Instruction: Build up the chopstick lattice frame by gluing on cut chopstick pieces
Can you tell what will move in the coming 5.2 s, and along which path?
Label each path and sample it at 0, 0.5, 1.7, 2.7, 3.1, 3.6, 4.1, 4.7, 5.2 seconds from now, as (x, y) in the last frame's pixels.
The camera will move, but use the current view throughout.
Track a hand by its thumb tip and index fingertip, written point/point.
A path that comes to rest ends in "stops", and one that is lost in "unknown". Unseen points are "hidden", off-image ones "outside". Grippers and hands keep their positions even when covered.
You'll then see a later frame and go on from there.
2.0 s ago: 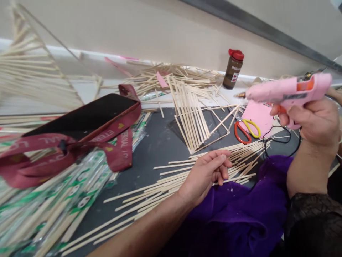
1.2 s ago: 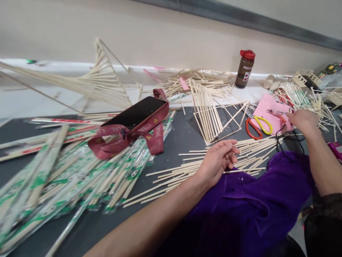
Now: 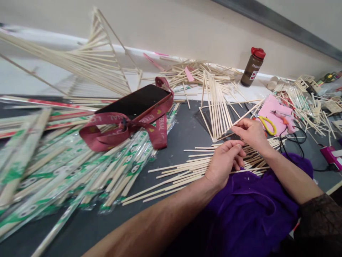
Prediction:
left hand: (242, 145)/(244, 146) (240, 141)/(242, 141) (227, 126)/(222, 124) (226, 127)/(222, 126) (226, 127)/(222, 125) (226, 127)/(221, 126) stops

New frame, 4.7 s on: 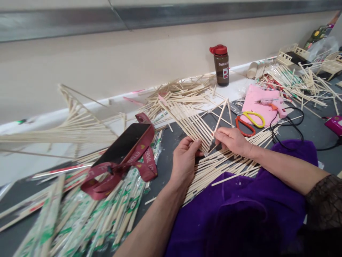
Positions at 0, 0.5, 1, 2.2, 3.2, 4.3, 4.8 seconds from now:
pink hot glue gun: (272, 104) (272, 104) (272, 104) (276, 103) (245, 142) (240, 135) (245, 136)
left hand: (203, 140)/(201, 140) (204, 140)/(200, 141) (203, 140)/(201, 140) (206, 136)/(203, 131) (205, 138)/(203, 136) stops
right hand: (213, 135)/(217, 144) (214, 135)/(218, 143) (217, 137)/(217, 142) (280, 104)/(284, 108) (247, 156)/(240, 146) (241, 148)/(247, 155) (247, 148)/(247, 148)

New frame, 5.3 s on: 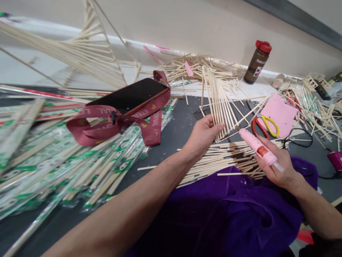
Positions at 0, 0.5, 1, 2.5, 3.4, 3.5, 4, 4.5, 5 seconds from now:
pink hot glue gun: (259, 148) (256, 149) (255, 149) (287, 118) (286, 121) stops
right hand: (258, 159)/(257, 138) (255, 159)/(256, 137) (254, 157)/(253, 139) (289, 126)/(291, 110) (257, 132)/(253, 132) (249, 129)/(245, 126) (240, 122)/(240, 124) (238, 124)/(237, 124) (236, 124)/(235, 126)

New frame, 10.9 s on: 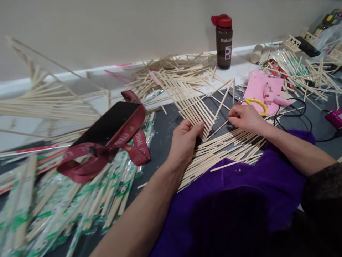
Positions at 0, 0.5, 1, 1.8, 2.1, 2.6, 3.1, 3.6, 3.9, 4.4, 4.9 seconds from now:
chopstick lattice frame: (193, 107) (194, 107) (194, 107) (193, 107) (193, 107) (185, 106) (184, 106) (178, 104) stops
left hand: (206, 124)/(203, 122) (205, 123)/(204, 121) (206, 124)/(204, 121) (203, 123)/(201, 120) (199, 121)/(196, 118) (187, 122)/(187, 117) (189, 121)/(187, 117) (181, 121)/(179, 119) (181, 120)/(179, 116) (152, 113)/(139, 100) (240, 196)/(241, 177)
right hand: (230, 119)/(230, 121) (218, 117)/(218, 119) (217, 119)/(217, 122) (229, 112)/(234, 120) (238, 99)/(240, 105) (235, 104)/(237, 108) (233, 108)/(235, 112) (232, 111)/(234, 114) (232, 112)/(234, 114) (233, 110)/(235, 114) (244, 88)/(248, 96)

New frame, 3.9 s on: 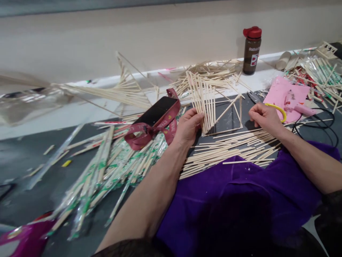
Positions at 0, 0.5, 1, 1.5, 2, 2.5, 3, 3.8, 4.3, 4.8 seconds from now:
single wooden chopstick: hidden hidden hidden hidden hidden hidden hidden hidden (216, 166) (190, 137)
left hand: (206, 115)/(204, 112) (188, 107)/(181, 96) (245, 192)/(249, 175) (250, 199)/(252, 188) (251, 199)/(252, 192) (252, 202)/(253, 191) (250, 201)/(253, 190) (251, 201)/(253, 190) (215, 171)/(215, 170) (198, 134)/(197, 137)
right hand: (250, 114)/(251, 117) (251, 112)/(253, 117) (264, 93)/(267, 100) (239, 137)/(235, 139) (232, 151)/(233, 149) (238, 152)/(240, 151) (240, 143)/(240, 145) (232, 155)/(234, 156) (226, 159)/(230, 165) (228, 153)/(229, 159)

